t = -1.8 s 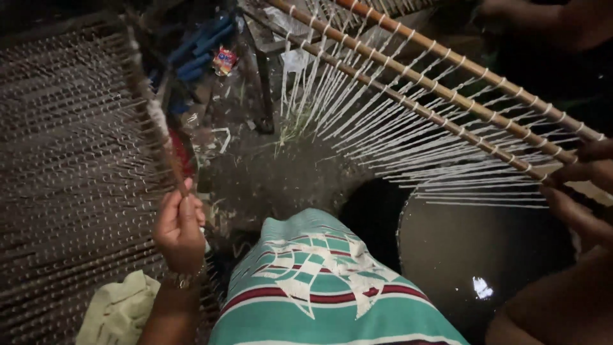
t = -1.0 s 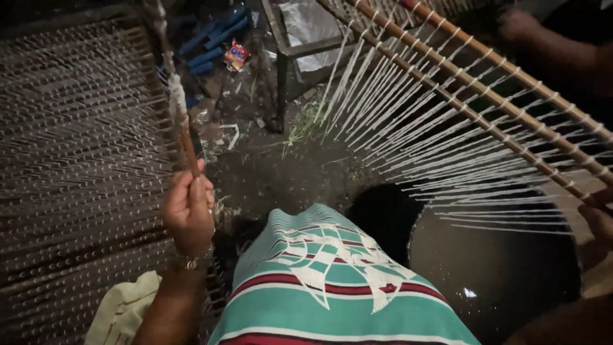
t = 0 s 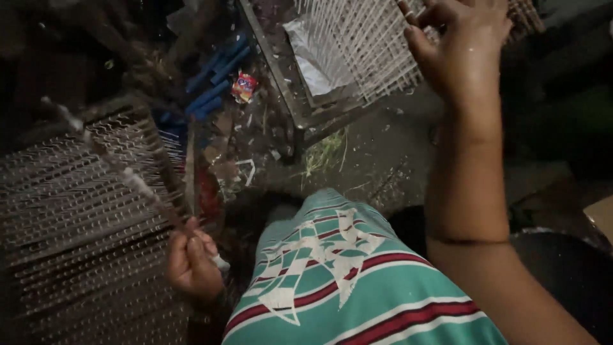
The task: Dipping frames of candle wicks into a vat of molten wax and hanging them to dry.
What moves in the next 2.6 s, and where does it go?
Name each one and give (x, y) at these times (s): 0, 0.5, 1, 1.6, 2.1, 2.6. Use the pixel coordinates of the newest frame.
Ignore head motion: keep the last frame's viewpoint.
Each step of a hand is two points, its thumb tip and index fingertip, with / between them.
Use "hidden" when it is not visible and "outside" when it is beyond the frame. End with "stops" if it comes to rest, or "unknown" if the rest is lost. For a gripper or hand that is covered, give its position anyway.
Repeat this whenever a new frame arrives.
wax-coated wooden stick: (137, 185) (117, 40) (147, 28) (140, 15) (144, 8) (260, 16)
three wooden rods with straight waxed wicks: (369, 34) (332, 0) (305, 14) (308, 21) (307, 24) (323, 27)
left hand: (193, 237)/(202, 226) (151, 113)/(169, 126) (149, 82)/(157, 70) (146, 66)/(153, 58) (156, 54)/(161, 76) (256, 57)/(263, 46)
right hand: (408, 27)/(421, 23) (346, 19)/(351, 20) (320, 76)/(325, 74) (320, 80)/(326, 80) (321, 86)/(327, 81) (349, 83)/(353, 81)

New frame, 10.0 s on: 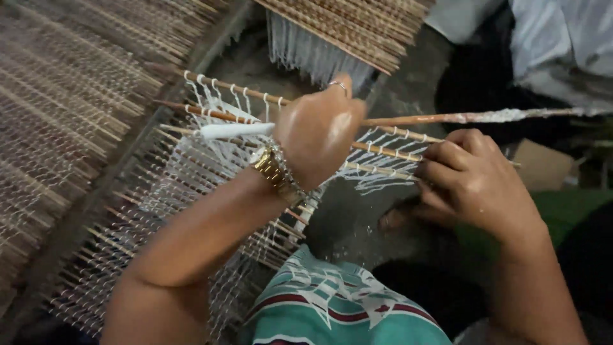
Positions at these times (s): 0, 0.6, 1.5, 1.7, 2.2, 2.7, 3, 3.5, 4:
wax-coated wooden stick: (402, 121) (475, 268) outside outside outside outside outside outside outside
three wooden rods with wavy white wicks: (326, 142) (359, 215) outside outside outside outside outside outside outside
left hand: (339, 129)/(341, 130) (407, 237)/(397, 243) outside outside outside outside outside outside outside
right hand: (415, 178)/(425, 174) (459, 290)/(475, 286) outside outside outside outside outside outside outside

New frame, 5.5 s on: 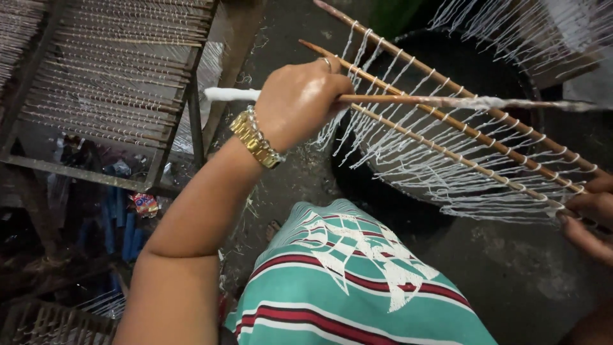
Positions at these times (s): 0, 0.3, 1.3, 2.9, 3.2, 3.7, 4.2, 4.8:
wax-coated wooden stick: (397, 100) (400, 69) (452, 74) (412, 73) (420, 79) (427, 61) (472, 79) (541, 128)
three wooden rods with wavy white wicks: (441, 117) (445, 127) (484, 153) (473, 148) (477, 151) (484, 148) (496, 152) (503, 104)
left hand: (346, 98)/(340, 101) (349, 79)/(350, 74) (402, 74)/(403, 79) (376, 62)/(380, 60) (387, 64)/(387, 66) (386, 56)/(383, 52) (426, 69)/(417, 66) (468, 156)/(515, 134)
right hand: (568, 221)/(572, 203) (573, 231)/(575, 209) (598, 241)/(599, 225) stops

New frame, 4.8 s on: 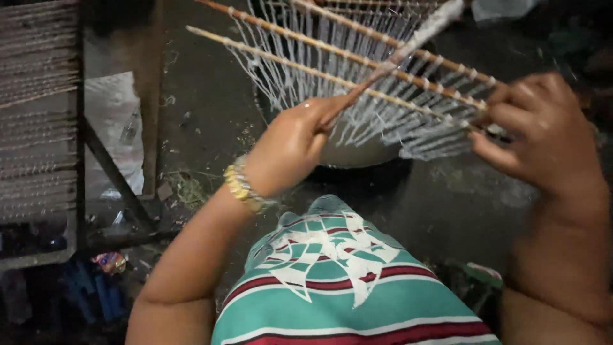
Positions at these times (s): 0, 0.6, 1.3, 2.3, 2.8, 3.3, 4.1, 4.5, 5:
wax-coated wooden stick: (369, 81) (396, 195) (400, 171) (359, 90) (284, 221) (314, 265) (303, 245) (304, 207) (335, 267)
three wooden rods with wavy white wicks: (354, 62) (310, 56) (364, 47) (374, 42) (337, 134) (337, 149) (356, 78) (341, 75) (338, 82)
left hand: (320, 129)/(351, 95) (371, 165)/(395, 138) (346, 146)/(364, 120) (348, 142)/(358, 100) (305, 244)/(299, 223) (324, 289)/(319, 286) (314, 263)/(309, 259) (311, 229)/(308, 223) (337, 275)/(335, 272)
right hand: (472, 129)/(479, 124) (431, 140)/(435, 132) (496, 81)/(506, 73) (469, 45)/(471, 38) (405, 152)/(407, 148) (402, 168)/(405, 162) (421, 87)/(422, 83) (416, 88)/(417, 85) (412, 94)/(412, 91)

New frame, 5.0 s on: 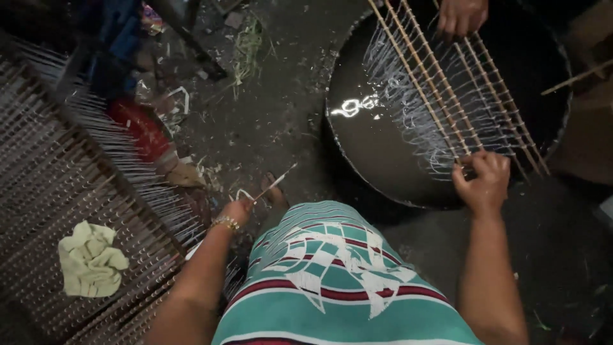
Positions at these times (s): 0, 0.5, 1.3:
three wooden rods with wavy white wicks: (426, 81) (427, 85) (423, 98)
left hand: (251, 203)/(254, 201) (250, 208)/(254, 205) (247, 213)/(246, 212)
right hand: (459, 164)/(461, 161) (451, 165)/(456, 162) (440, 168)/(447, 164)

